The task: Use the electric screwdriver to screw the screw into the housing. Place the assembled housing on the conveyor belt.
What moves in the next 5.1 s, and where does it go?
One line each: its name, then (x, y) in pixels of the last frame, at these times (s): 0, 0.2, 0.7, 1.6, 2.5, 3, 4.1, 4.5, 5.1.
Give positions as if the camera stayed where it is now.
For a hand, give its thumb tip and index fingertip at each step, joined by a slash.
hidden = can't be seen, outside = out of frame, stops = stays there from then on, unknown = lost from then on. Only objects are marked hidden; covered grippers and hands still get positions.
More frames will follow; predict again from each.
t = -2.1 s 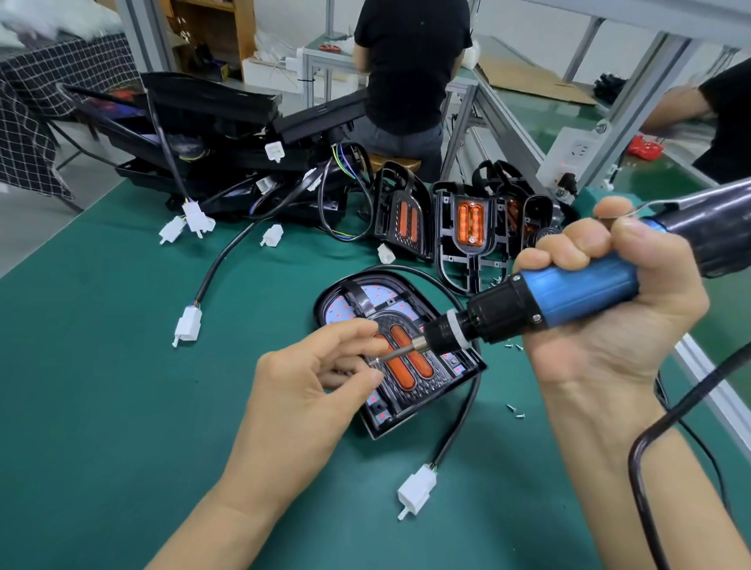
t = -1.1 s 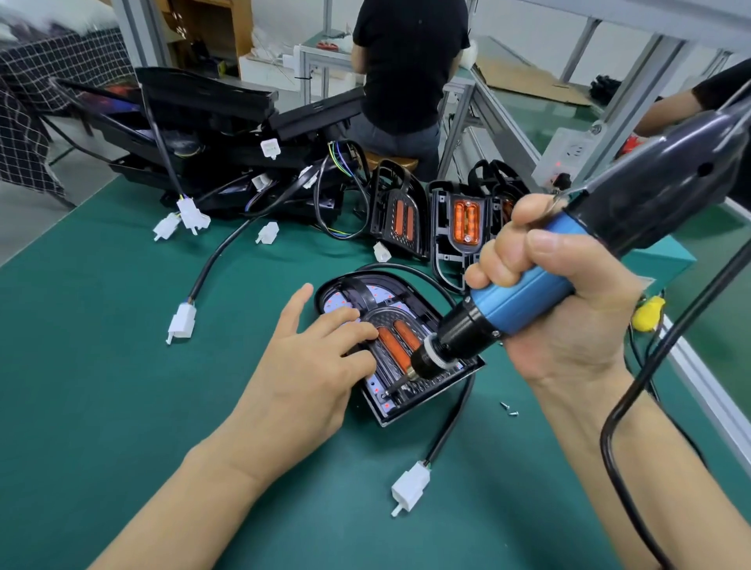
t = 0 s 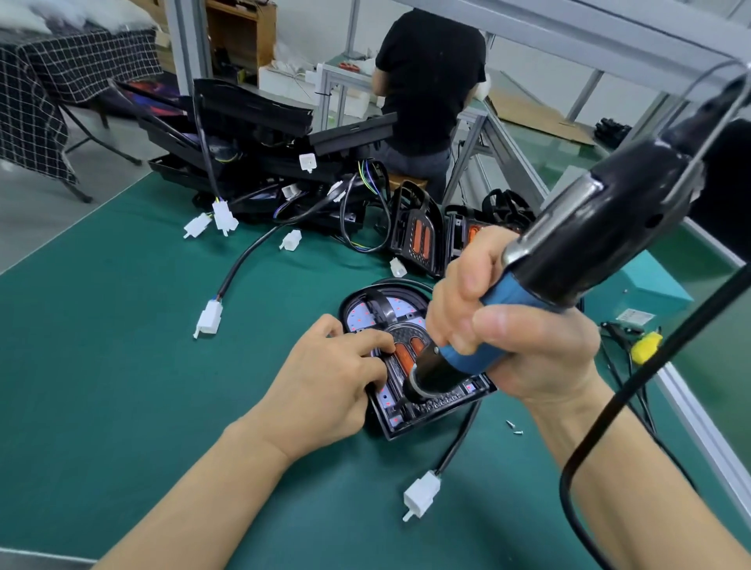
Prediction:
blue and black electric screwdriver: (514, 300) (490, 301) (469, 294) (699, 333) (619, 369) (641, 397) hidden hidden (636, 392)
black lamp housing with orange reflector insert and cable: (411, 355) (411, 355) (411, 355) (411, 355) (429, 367) (411, 362) (504, 202) (519, 177) (459, 244)
left hand: (349, 395)/(375, 400) (344, 398)/(375, 397) (343, 395)/(371, 393) (580, 559)/(655, 550) (402, 329)/(439, 313) (377, 324)/(338, 307) (403, 314)/(384, 231) (407, 266)/(420, 270) (385, 153)/(396, 178)
right hand: (464, 322)/(470, 285) (430, 333)/(431, 287) (412, 336)/(381, 300) (647, 289)/(667, 312) (590, 346)/(615, 347) (607, 359)/(640, 384) (586, 236)/(533, 226) (589, 215)/(548, 219) (491, 263)/(449, 265)

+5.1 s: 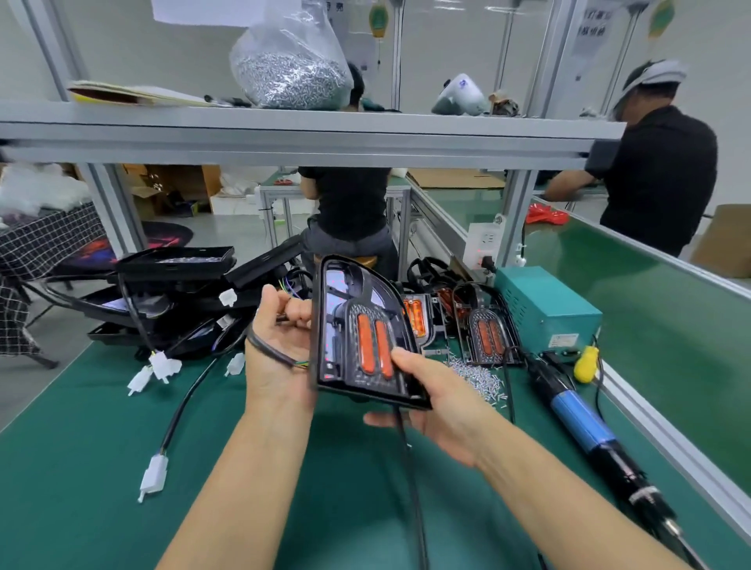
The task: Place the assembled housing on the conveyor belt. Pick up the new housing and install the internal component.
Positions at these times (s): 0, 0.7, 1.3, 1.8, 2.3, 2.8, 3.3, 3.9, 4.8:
black lamp housing with orange reflector insert and cable: (366, 335) (405, 273) (457, 345) (517, 358) (709, 340) outside outside outside (686, 381)
left hand: (276, 284)/(285, 305) (426, 497)/(440, 483) (405, 356)/(433, 351) (502, 370)/(505, 361) (681, 334)/(629, 308) (745, 422)/outside (740, 447)/(750, 401) (705, 433)/(702, 380) (391, 360)/(366, 339)
right hand: (384, 351)/(355, 361) (425, 291)/(402, 306) (473, 362)/(462, 360) (508, 395)/(507, 341) (716, 351)/(735, 324) outside outside (734, 375)/outside (429, 361)/(434, 333)

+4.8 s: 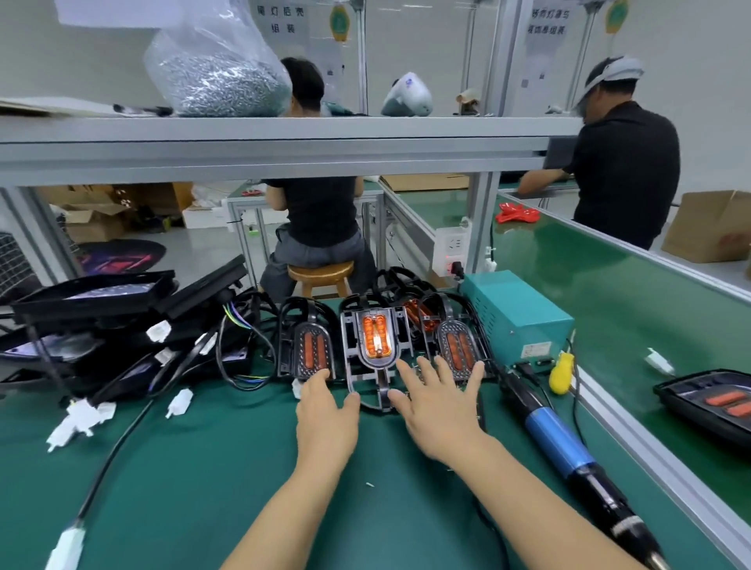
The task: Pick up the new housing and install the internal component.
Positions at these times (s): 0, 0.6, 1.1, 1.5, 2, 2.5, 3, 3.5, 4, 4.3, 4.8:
black lamp housing with LED board and cable: (96, 299) (96, 299) (100, 294) (46, 237) (202, 389) (323, 561) (351, 554) (341, 510) (339, 497) (338, 496) (333, 505)
black inner frame with orange reflectors: (375, 349) (375, 349) (375, 349) (375, 349) (375, 349) (375, 349) (375, 349) (375, 349) (375, 349) (378, 347) (386, 319)
left hand: (351, 387)/(325, 365) (233, 278)/(190, 229) (107, 301)/(117, 289) (82, 278)/(86, 259) (263, 451)/(277, 486) (193, 469)/(271, 395) (143, 424)/(192, 419) (219, 532)/(222, 479) (254, 467)/(255, 431) (254, 465)/(255, 452) (261, 446)/(260, 425)
right hand: (393, 384)/(400, 352) (365, 376)/(380, 339) (334, 363)/(346, 327) (316, 352)/(329, 308) (254, 366)/(216, 381) (325, 516)/(315, 517) (337, 507)/(346, 507) (331, 463)/(362, 453) (402, 341)/(415, 323) (408, 345)/(428, 330) (423, 332)/(427, 342)

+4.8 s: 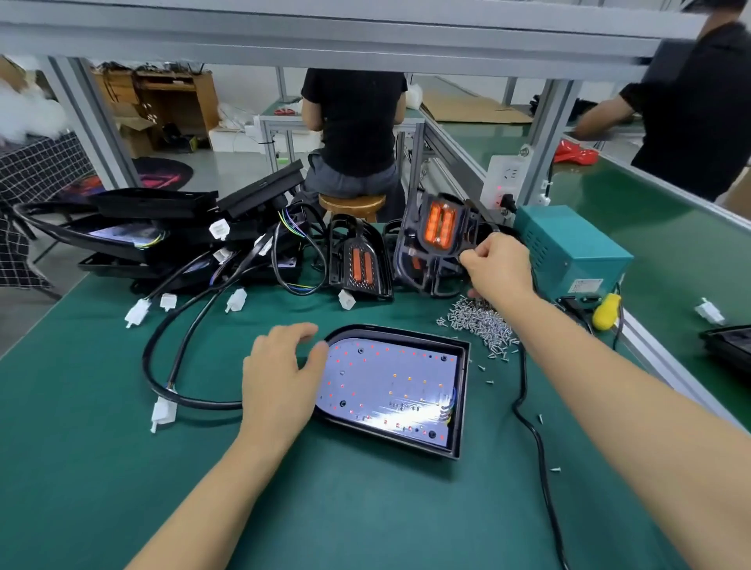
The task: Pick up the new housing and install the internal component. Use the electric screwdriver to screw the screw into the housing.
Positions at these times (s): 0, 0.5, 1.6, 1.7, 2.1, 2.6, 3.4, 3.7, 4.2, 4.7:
blue and black electric screwdriver: (588, 348) (588, 348) (588, 348) (588, 348) (588, 348) (588, 348) (599, 368) (609, 373) (750, 321) outside
black inner frame with orange reflectors: (439, 239) (386, 273) (393, 343) (393, 364) (390, 378) (386, 380) (382, 391) stops
small silver screw: (556, 469) (556, 469) (556, 469) (556, 469) (556, 469) (556, 469) (556, 469) (556, 469) (556, 469) (506, 426)
left hand: (319, 339)/(316, 322) (351, 299)/(350, 262) (322, 356)/(343, 344) (306, 376)/(338, 368) (300, 366)/(314, 356) (319, 367)/(306, 339) (332, 350)/(328, 319) (461, 338)/(472, 340) (504, 404)/(525, 412) (551, 453)/(562, 456)
right hand: (474, 255)/(478, 265) (429, 277)/(446, 280) (431, 371)/(425, 362) (426, 404)/(420, 397) (419, 353)/(408, 348) (433, 361)/(446, 384) (577, 378)/(603, 360) (581, 387)/(611, 368) (680, 323)/(672, 298) outside

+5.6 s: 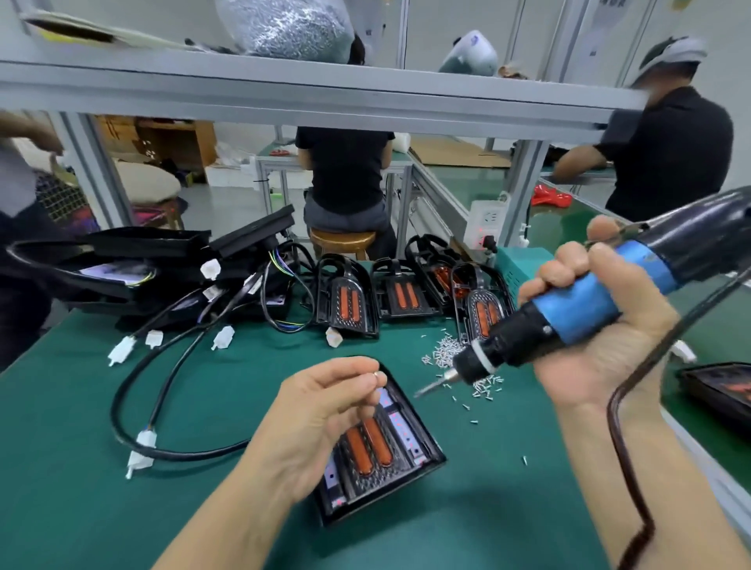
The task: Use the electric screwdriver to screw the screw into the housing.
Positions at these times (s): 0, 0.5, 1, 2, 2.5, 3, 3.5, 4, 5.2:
blue and black electric screwdriver: (598, 294) (545, 291) (543, 294) (536, 291) (541, 291) (539, 294) (539, 299) (530, 306) hidden
black lamp housing with LED board and cable: (373, 444) (373, 444) (373, 444) (373, 444) (373, 444) (373, 444) (373, 444) (373, 444) (385, 433)
black inner frame with orange reflectors: (371, 441) (371, 441) (371, 441) (371, 441) (371, 441) (371, 441) (371, 441) (371, 441) (385, 433)
small silver screw: (378, 375) (367, 378) (365, 381) (367, 380) (369, 381) (373, 380) (372, 381) (363, 381) hidden
left hand: (378, 389)/(384, 371) (368, 395)/(373, 377) (367, 395)/(373, 377) (368, 391)/(373, 377) (369, 394)/(375, 380) (373, 389)/(376, 379) (371, 388)/(376, 375) (367, 389)/(356, 353) (337, 381)/(325, 389)
right hand: (576, 259)/(590, 228) (529, 256)/(542, 227) (522, 260)/(538, 231) (516, 259)/(528, 226) (521, 260)/(533, 227) (518, 265)/(532, 232) (514, 271)/(528, 238) (509, 277)/(524, 248) unknown

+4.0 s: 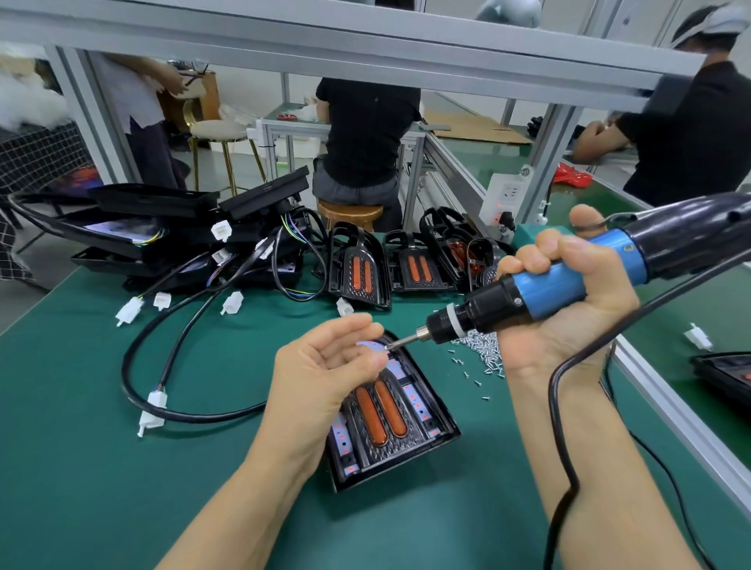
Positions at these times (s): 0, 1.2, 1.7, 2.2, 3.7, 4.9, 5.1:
blue and black electric screwdriver: (575, 277) hidden hidden (443, 280) (670, 321) outside outside
black lamp housing with LED board and cable: (380, 408) (395, 404) (398, 404) (352, 421) (356, 384) stops
black inner frame with orange reflectors: (380, 408) (395, 404) (398, 403) (354, 419) (366, 381) (403, 392) (403, 392)
small silver screw: hidden hidden hidden hidden (495, 396) (517, 369) (475, 372)
left hand: (386, 359)/(376, 322) (349, 351)/(335, 358) (351, 356)/(342, 355) (350, 357)/(340, 356) (308, 370)/(268, 317) (514, 375)/(516, 376) (478, 392)/(477, 371)

